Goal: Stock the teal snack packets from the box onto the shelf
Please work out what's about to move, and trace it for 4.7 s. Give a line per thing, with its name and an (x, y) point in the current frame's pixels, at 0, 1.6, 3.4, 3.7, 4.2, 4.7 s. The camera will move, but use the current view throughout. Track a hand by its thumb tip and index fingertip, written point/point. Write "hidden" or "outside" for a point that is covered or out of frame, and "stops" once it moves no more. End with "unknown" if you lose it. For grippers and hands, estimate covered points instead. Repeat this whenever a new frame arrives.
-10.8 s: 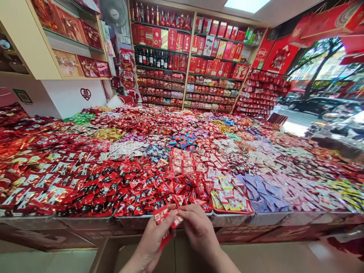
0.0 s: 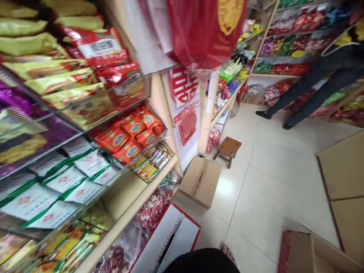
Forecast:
cardboard box of teal packets: (169, 243) (165, 256) (165, 252) (166, 259) (168, 247) (220, 241)

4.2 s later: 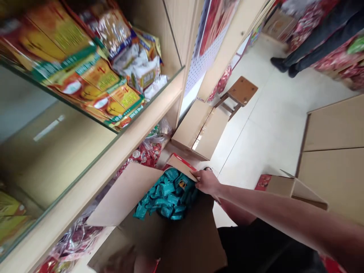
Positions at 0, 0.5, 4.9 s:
cardboard box of teal packets: (162, 220) (256, 210) outside
right hand: (199, 182)/(192, 174) outside unknown

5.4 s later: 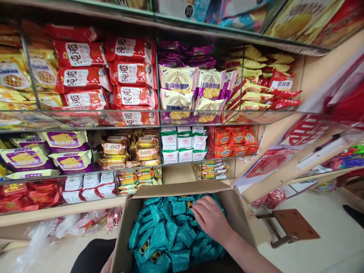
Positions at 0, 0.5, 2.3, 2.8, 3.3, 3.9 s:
cardboard box of teal packets: (185, 236) (184, 239) (171, 212) (168, 211) (176, 226) (187, 238)
teal snack packets: (192, 206) (188, 215) hidden hidden hidden hidden
right hand: (194, 206)/(190, 202) (193, 221)/(186, 209) unknown

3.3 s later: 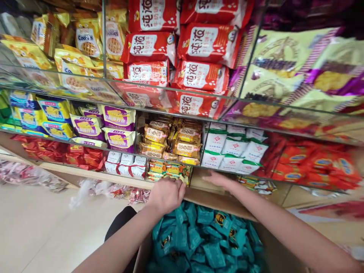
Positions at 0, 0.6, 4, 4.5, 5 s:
cardboard box of teal packets: (205, 239) (215, 258) (208, 209) (202, 207) (202, 209)
left hand: (187, 186)/(180, 189) (194, 195)/(182, 190) (184, 190)/(183, 195) stops

